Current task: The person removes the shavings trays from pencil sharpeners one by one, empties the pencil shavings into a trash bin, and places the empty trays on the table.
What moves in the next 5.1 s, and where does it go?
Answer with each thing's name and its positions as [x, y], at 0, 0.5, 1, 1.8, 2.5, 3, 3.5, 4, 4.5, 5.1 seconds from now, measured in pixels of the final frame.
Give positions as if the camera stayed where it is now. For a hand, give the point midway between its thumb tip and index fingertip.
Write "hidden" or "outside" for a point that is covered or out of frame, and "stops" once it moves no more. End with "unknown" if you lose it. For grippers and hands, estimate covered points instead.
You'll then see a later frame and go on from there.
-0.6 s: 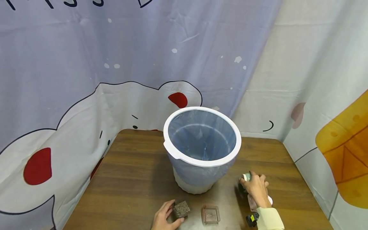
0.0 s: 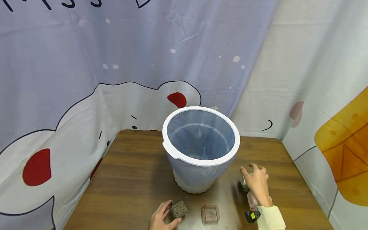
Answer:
gray-green transparent shavings tray: [179, 209] [177, 208] [174, 205] [167, 206] [163, 204] [162, 203] [158, 200] [157, 198] [158, 192] [158, 189]
left hand: [175, 206] [173, 203] [170, 202] [163, 203] [160, 202] [159, 201] [155, 198] [154, 196] [155, 192] [155, 188]
right hand: [243, 164] [244, 154] [243, 147] [236, 142] [233, 142] stops

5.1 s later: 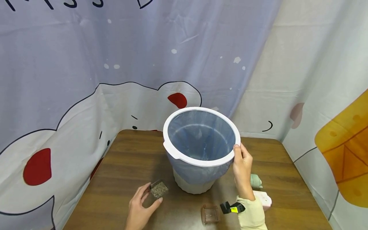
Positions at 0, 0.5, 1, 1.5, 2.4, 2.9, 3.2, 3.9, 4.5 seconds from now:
gray-green transparent shavings tray: [159, 189] [158, 186] [156, 178] [153, 171] [142, 160] [143, 151] [145, 148] [152, 139] [158, 134]
left hand: [156, 188] [155, 186] [153, 177] [149, 171] [137, 160] [138, 153] [141, 149] [147, 140] [154, 136]

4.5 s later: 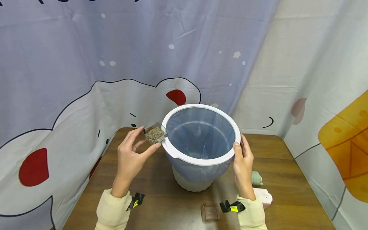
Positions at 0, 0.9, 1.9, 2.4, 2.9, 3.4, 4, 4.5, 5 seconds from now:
gray-green transparent shavings tray: [155, 134] [166, 131] [173, 131] [176, 132] [178, 132] [180, 133] hidden hidden hidden
left hand: [151, 135] [164, 133] [170, 133] [173, 135] [175, 134] [176, 133] [181, 135] stops

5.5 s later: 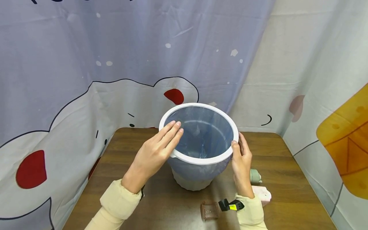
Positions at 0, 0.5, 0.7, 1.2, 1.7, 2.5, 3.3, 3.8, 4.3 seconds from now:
gray-green transparent shavings tray: hidden [165, 129] [163, 129] [165, 138] [162, 152] [169, 182] [177, 201] [180, 207] [180, 209]
left hand: [175, 134] [161, 134] [159, 134] [157, 142] [154, 153] [161, 183] [170, 199] [175, 205] [176, 207]

